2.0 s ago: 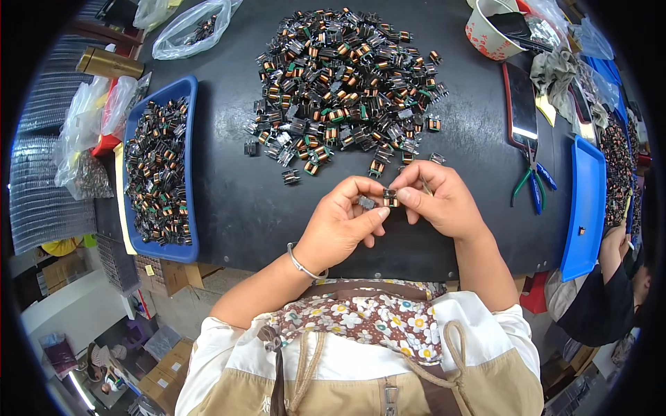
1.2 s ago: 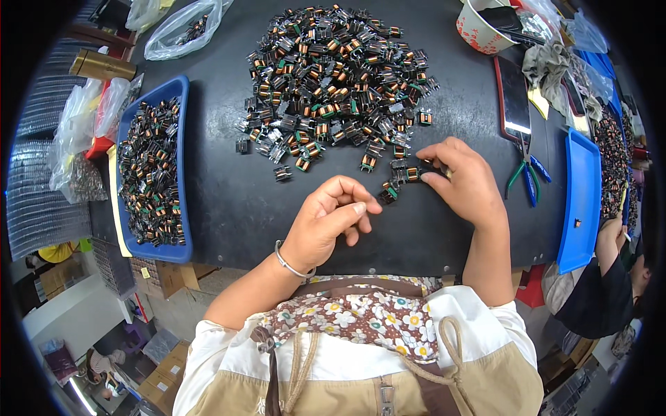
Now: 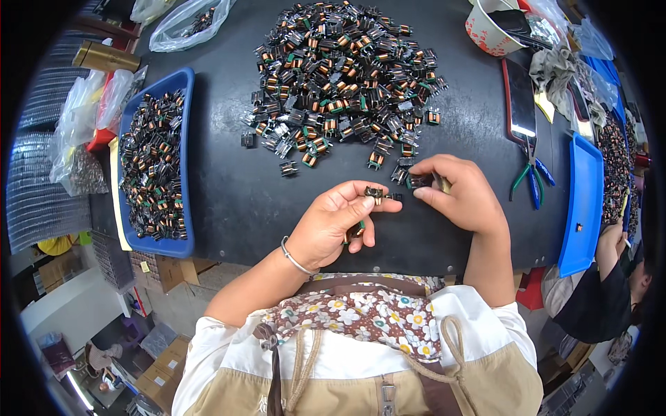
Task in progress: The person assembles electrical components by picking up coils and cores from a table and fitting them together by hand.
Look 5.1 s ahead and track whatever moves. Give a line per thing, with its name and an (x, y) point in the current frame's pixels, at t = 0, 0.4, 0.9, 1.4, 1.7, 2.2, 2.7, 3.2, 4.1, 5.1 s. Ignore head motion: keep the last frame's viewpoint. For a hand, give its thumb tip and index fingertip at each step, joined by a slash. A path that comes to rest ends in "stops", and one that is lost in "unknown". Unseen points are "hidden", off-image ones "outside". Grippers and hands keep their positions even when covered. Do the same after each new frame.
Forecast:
yellow utility knife: (441, 183) (437, 190) (434, 183) (430, 177) (433, 190) (439, 166) (439, 163) (427, 199) (430, 177) (439, 173)
bunch of copper coils with black cores: (371, 198) (375, 196) (372, 207) (367, 201) (367, 197) (372, 205) (370, 207) (370, 212) (369, 211) (259, 191)
left hand: (369, 194)/(384, 191) (375, 198)/(383, 196) (385, 215)/(383, 203) (377, 206)/(376, 198) (380, 204)/(376, 193) (383, 212)/(378, 201) (378, 211)/(375, 203) (379, 208)/(384, 201) (370, 194)/(379, 193) (253, 168)/(260, 158)
right hand: (421, 194)/(418, 172) (406, 202)/(411, 188) (401, 186)/(397, 178) (409, 182)/(413, 167) (407, 205)/(403, 183) (419, 164)/(414, 146) (420, 172)/(423, 155) (404, 214)/(392, 198) (408, 179)/(407, 170) (432, 184)/(423, 159)

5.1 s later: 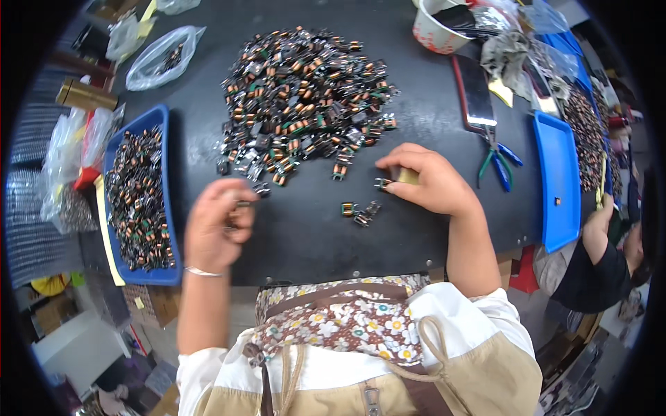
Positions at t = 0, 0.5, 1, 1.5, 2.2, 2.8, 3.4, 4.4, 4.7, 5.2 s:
green-handled pliers: (492, 160) (493, 159) (519, 157) (465, 174) (416, 172) (394, 168) (392, 168) (392, 169) (478, 151) (492, 195)
left hand: (229, 193)/(235, 183) (104, 172)/(102, 161) (312, 178)/(318, 161) (374, 194)/(380, 178) (374, 201)/(378, 183) (375, 202)/(378, 185) (375, 203)/(377, 186) (401, 142)/(395, 129) (385, 194)/(384, 172) (336, 185)/(334, 168)
right hand: (398, 186)/(386, 164) (502, 164)/(508, 160) (521, 151)/(521, 151) (488, 164)/(474, 159) (483, 160)/(462, 200) (454, 179)/(437, 211) (447, 184)/(433, 213) (449, 175)/(434, 205) (478, 172)/(486, 196) (416, 187)/(419, 168)

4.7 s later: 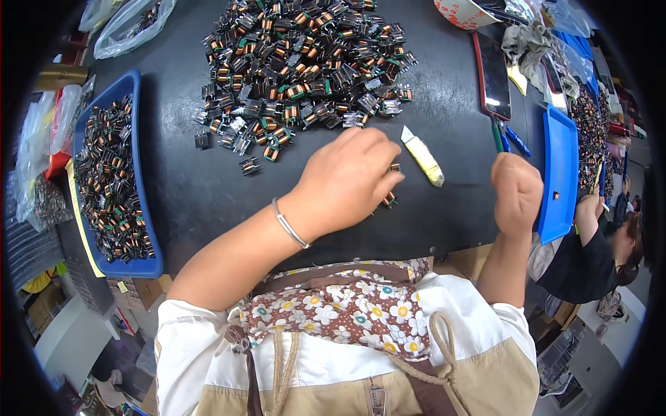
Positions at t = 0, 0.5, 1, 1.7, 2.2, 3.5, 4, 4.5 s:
yellow utility knife: (423, 157) (417, 152) (451, 149) (441, 151) stops
green-handled pliers: (498, 140) (499, 184) stops
copper coil component: hidden (336, 154) (242, 167) hidden hidden hidden hidden hidden
left hand: (393, 175)/(395, 150) (340, 162)/(338, 142) (236, 173)/(234, 151) outside (165, 401)/(143, 318) outside outside (262, 383)/(283, 357)
right hand: (502, 167)/(502, 190) (425, 167)/(430, 148) (450, 154)/(454, 140) outside/(168, 414) outside/(201, 369) (469, 215)/(391, 243) (469, 207)/(403, 238) (418, 206)/(411, 204)

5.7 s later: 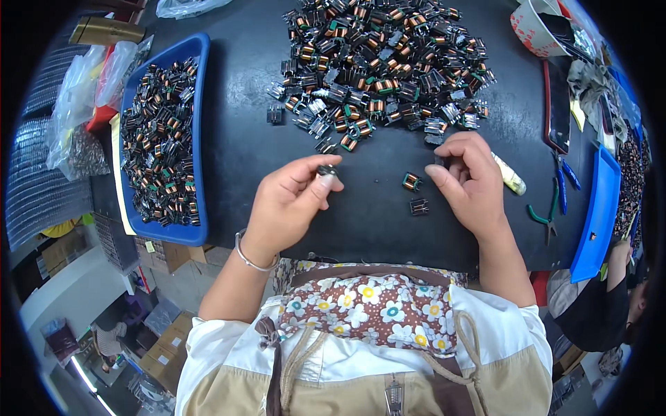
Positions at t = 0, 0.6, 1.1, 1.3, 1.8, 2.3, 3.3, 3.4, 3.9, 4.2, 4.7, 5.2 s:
copper coil component: (327, 171) (340, 165) (351, 161) stops
copper coil component: (441, 162) hidden hidden hidden (446, 165) (443, 165) (458, 172) (458, 172) (457, 178) (446, 182) (425, 184) (444, 182)
left hand: (330, 179)/(336, 157) (371, 188)/(381, 174) (310, 196)/(311, 192) (298, 208)/(298, 199) (371, 185)/(377, 176) (263, 254)/(258, 250) (260, 225)/(262, 206) (290, 180)/(289, 155) (324, 160)/(313, 140) (323, 162)/(319, 140) (324, 148)/(325, 133) (355, 182)/(363, 175)
right hand: (433, 167)/(443, 157) (432, 180)/(436, 176) (439, 182)/(443, 177) (440, 185)/(443, 180) (440, 186)/(446, 180) (443, 185)/(447, 180) (464, 160)/(466, 153) (475, 158)/(477, 150) (462, 183)/(457, 171) (449, 176)/(444, 166) (427, 194)/(419, 164) (437, 184)/(432, 170)

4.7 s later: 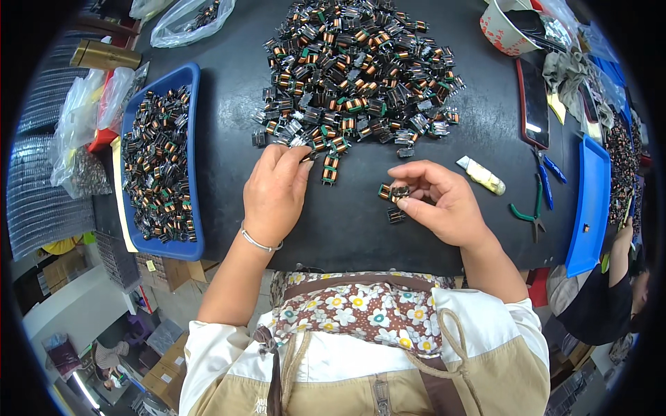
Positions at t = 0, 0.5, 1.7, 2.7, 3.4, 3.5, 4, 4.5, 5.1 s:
copper coil component: (329, 176) (329, 176) (329, 176) (329, 176) (329, 176) (329, 176) (332, 189) (354, 210) (360, 207)
copper coil component: (400, 192) (416, 188) (379, 208) hidden hidden hidden hidden hidden hidden
copper coil component: (396, 215) (396, 215) (396, 215) hidden hidden (397, 194) (404, 193) (430, 187) (408, 197)
left hand: (305, 165)/(305, 152) (334, 196)/(342, 189) (379, 216)/(382, 197) (381, 221)/(382, 214) (319, 192)/(322, 182) (315, 186)/(314, 176) (340, 195)/(331, 179) (350, 212)/(360, 197) (355, 214)/(359, 198)
right hand: (403, 201)/(393, 174) (410, 191)/(405, 178) (394, 204)/(401, 195) (403, 220)/(390, 216) (404, 202)/(404, 180) (401, 201)/(401, 178) (403, 203)/(400, 187) (412, 202)/(408, 188) (394, 206)/(393, 191)

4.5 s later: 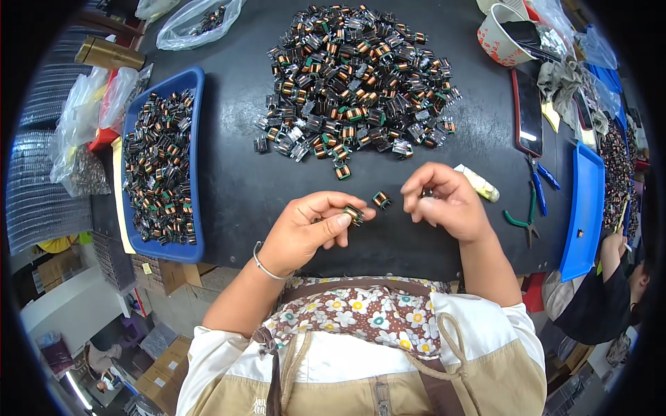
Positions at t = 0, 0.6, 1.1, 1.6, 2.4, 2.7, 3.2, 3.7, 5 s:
copper coil component: (353, 215) (357, 212) (371, 203) (371, 201) hidden hidden hidden hidden hidden
copper coil component: (426, 193) (405, 204) (411, 202) hidden hidden hidden hidden hidden hidden
left hand: (348, 217)/(358, 203) (353, 219)/(357, 203) (371, 210)/(370, 201) (377, 209)/(374, 199) (363, 214)/(375, 209) (366, 213)/(377, 221) (376, 210)/(387, 207) (373, 212)/(383, 202) (376, 214)/(378, 206)
right hand: (408, 208)/(404, 194) (390, 212)/(390, 197) (401, 210)/(386, 189) (393, 212)/(386, 192) (469, 145)/(474, 130) (429, 165)/(431, 147) (413, 191)/(410, 172) (411, 185)/(404, 174) (406, 194)/(394, 175)

